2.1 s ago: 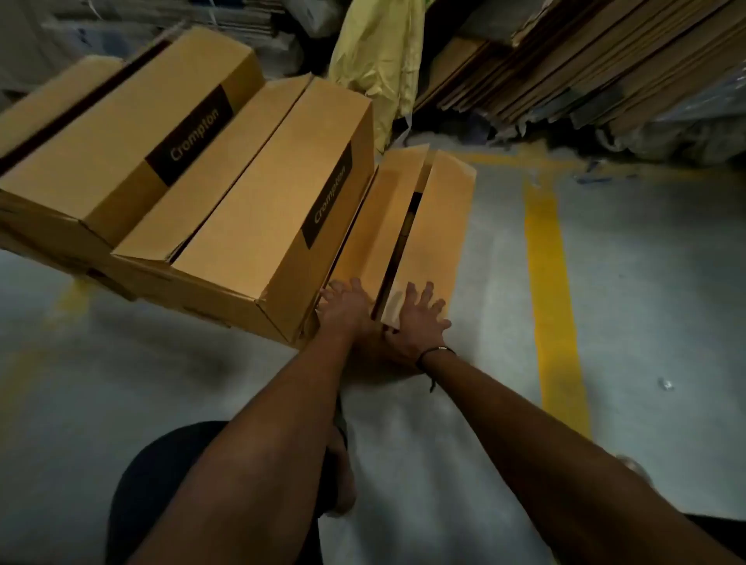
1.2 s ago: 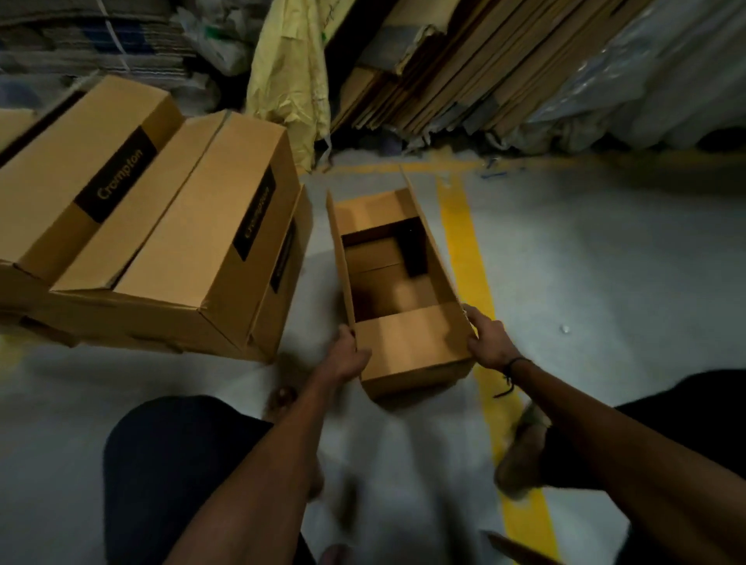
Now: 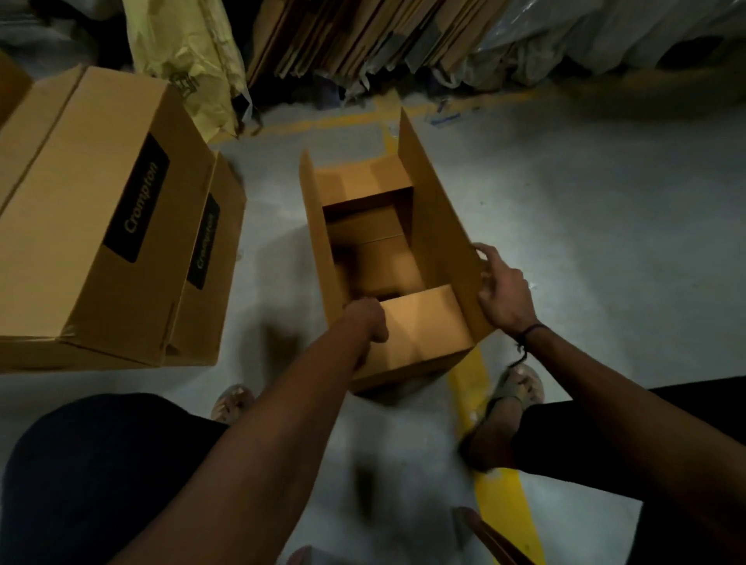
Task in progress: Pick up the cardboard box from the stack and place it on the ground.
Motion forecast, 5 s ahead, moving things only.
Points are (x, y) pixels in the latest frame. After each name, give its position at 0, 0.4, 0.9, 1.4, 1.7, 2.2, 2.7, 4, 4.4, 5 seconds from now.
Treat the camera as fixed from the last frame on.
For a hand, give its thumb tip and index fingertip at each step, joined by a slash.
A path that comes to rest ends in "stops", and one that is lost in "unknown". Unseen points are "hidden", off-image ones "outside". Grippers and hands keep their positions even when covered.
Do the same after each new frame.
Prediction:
brown Crompton cardboard box: (394, 262) (406, 250) (424, 277) (441, 297) (447, 285) (445, 282) (441, 281) (360, 275) (457, 270) (655, 260)
left hand: (381, 333)/(374, 308) (430, 339)/(440, 317) (516, 376)/(524, 347) (448, 315)/(419, 308) (382, 279)/(363, 270) (357, 292)/(323, 265) (312, 250)/(311, 268) (545, 123)/(483, 120) (608, 101)/(585, 124) (519, 129)/(509, 154)
right hand: (485, 279)/(476, 246) (507, 239)/(504, 217) (511, 335)/(530, 330) (583, 308)/(594, 305) (589, 269)/(592, 269) (597, 271)/(598, 258) (584, 294)/(590, 280) (518, 259)/(540, 209) (660, 227)/(620, 227) outside

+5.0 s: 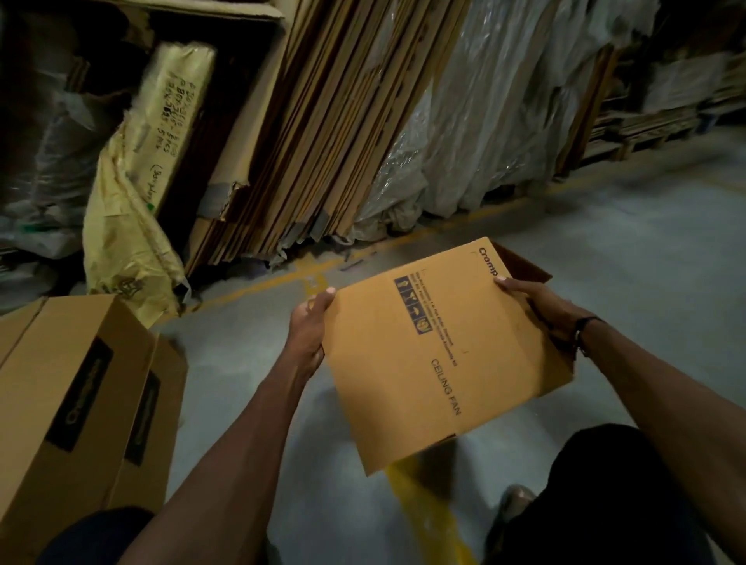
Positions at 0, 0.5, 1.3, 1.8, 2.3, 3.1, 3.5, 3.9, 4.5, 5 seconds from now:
brown Crompton cardboard box: (443, 344) (421, 361) (327, 408) (309, 413) (292, 398) (301, 382) (324, 363) (384, 382) (381, 377) (380, 373)
left hand: (336, 290)/(338, 303) (309, 310)/(299, 321) (392, 257)/(393, 247) (360, 264)/(371, 247) (385, 272)/(342, 256) (293, 299)/(276, 273) (259, 286)/(249, 264) (280, 353)/(284, 339) (270, 361)/(278, 340) (262, 346)/(249, 308)
right hand: (499, 283)/(492, 299) (473, 305)/(460, 312) (348, 334)/(384, 297) (287, 356)/(362, 305) (303, 351)/(367, 300) (442, 417)/(458, 411) (482, 379)/(491, 380) (516, 384)/(527, 387) (461, 388)/(497, 346) (464, 360)/(484, 333)

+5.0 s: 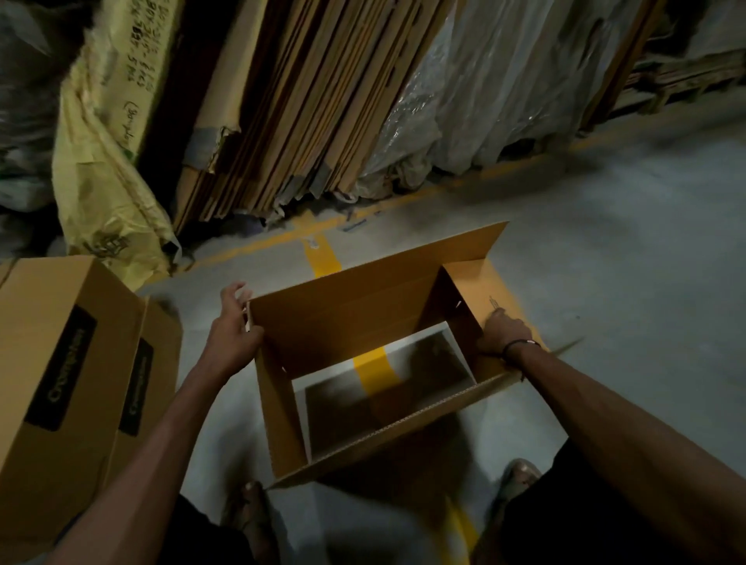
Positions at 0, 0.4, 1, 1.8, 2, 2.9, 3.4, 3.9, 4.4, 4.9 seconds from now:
brown Crompton cardboard box: (390, 355) (399, 365) (431, 385) (474, 390) (483, 388) (413, 277) (451, 252) (577, 257) (624, 289) (598, 316)
left hand: (259, 327)/(243, 283) (270, 339)/(274, 322) (370, 372)/(373, 351) (436, 449)/(444, 394) (432, 438)/(450, 403) (324, 344)/(339, 349) (357, 330)/(335, 332) (490, 283)/(467, 281) (545, 279)/(528, 271) (529, 306)/(533, 304)
right hand: (480, 342)/(503, 312) (529, 309)/(532, 314) (579, 295)/(574, 306) (545, 300)/(565, 319) (558, 330)/(559, 324) (476, 298)/(521, 288) (534, 287)/(565, 280) (654, 337)/(665, 337) (638, 340)/(658, 365) (600, 359)/(597, 367)

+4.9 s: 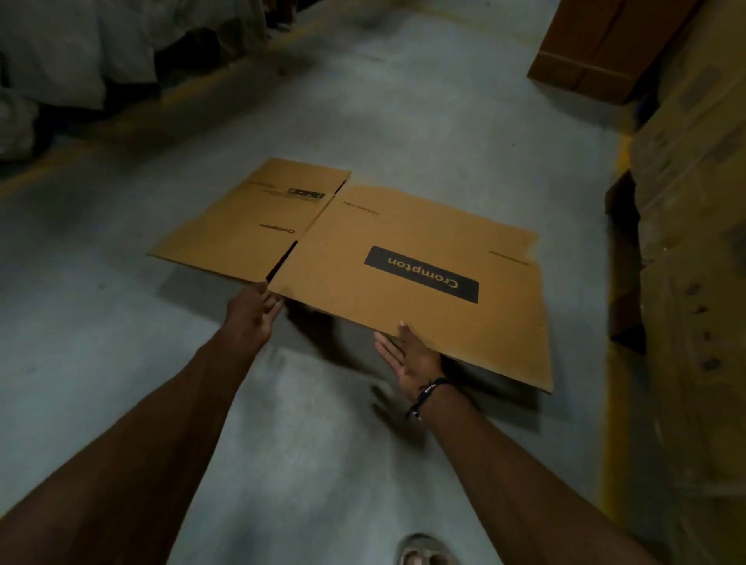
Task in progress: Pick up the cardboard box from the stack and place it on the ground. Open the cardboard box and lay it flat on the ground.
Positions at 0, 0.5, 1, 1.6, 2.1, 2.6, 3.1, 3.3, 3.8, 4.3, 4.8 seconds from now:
left hand: (271, 292)/(277, 285) (151, 296)/(171, 301) unknown
right hand: (395, 327)/(398, 332) (382, 273)/(364, 293) unknown

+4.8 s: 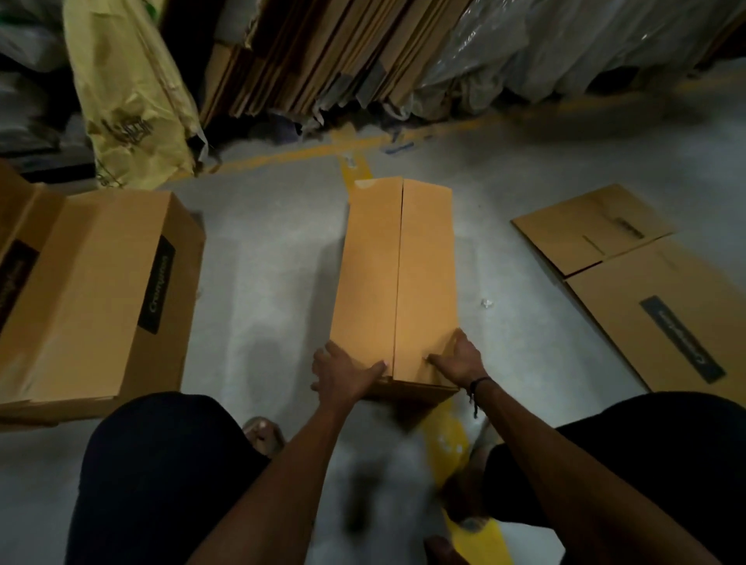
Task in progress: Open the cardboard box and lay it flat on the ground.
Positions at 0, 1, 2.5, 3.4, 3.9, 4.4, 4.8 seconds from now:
brown Crompton cardboard box: (397, 285) (396, 279) (345, 298) (360, 307) (426, 321) (413, 303) (414, 299)
left hand: (388, 362)/(327, 344) (369, 377)/(344, 342) (381, 346)/(342, 350) (399, 394)/(386, 395) (338, 387)/(312, 360) (353, 349)/(316, 328) (370, 329)/(305, 305)
right hand: (424, 355)/(456, 332) (394, 334)/(445, 317) (397, 365)/(383, 359) (442, 325)/(436, 330) (425, 393)/(431, 428) (476, 325)/(488, 317) (462, 318)/(504, 293)

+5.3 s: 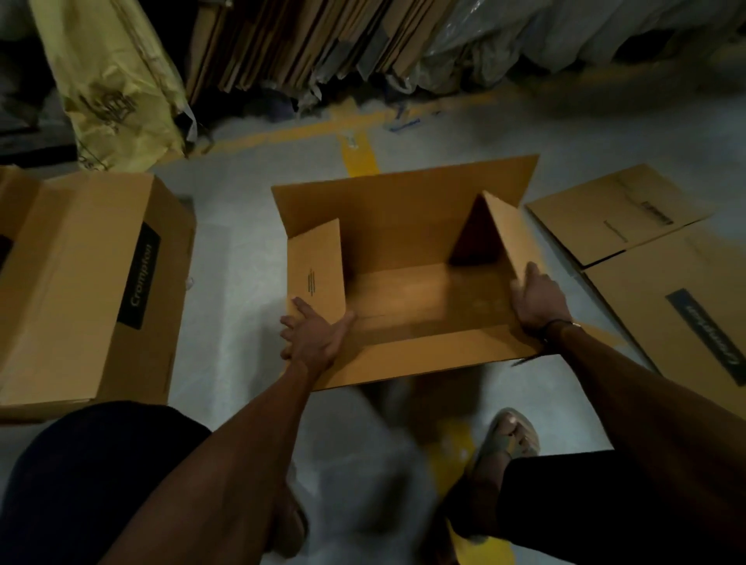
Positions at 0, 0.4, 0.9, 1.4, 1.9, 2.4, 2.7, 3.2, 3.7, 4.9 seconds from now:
brown Crompton cardboard box: (414, 280) (416, 289) (385, 275) (338, 268) (341, 260) (288, 263) (288, 260) (412, 266) (371, 251) (306, 251)
left hand: (355, 313)/(296, 300) (291, 293)/(292, 299) (281, 274)/(280, 273) (434, 193)/(440, 203) (321, 231)/(323, 224) (278, 303)/(297, 272) (307, 231)/(306, 252) (374, 236)/(377, 264) (291, 202)/(228, 214) (337, 164)/(286, 148)
right hand: (510, 281)/(531, 274) (561, 273)/(546, 275) (519, 225)/(522, 220) (402, 220)/(431, 225) (498, 223)/(522, 215) (443, 255)/(447, 271) (433, 247)/(434, 252) (549, 193)/(558, 185) (471, 174)/(515, 142) (414, 250)/(420, 221)

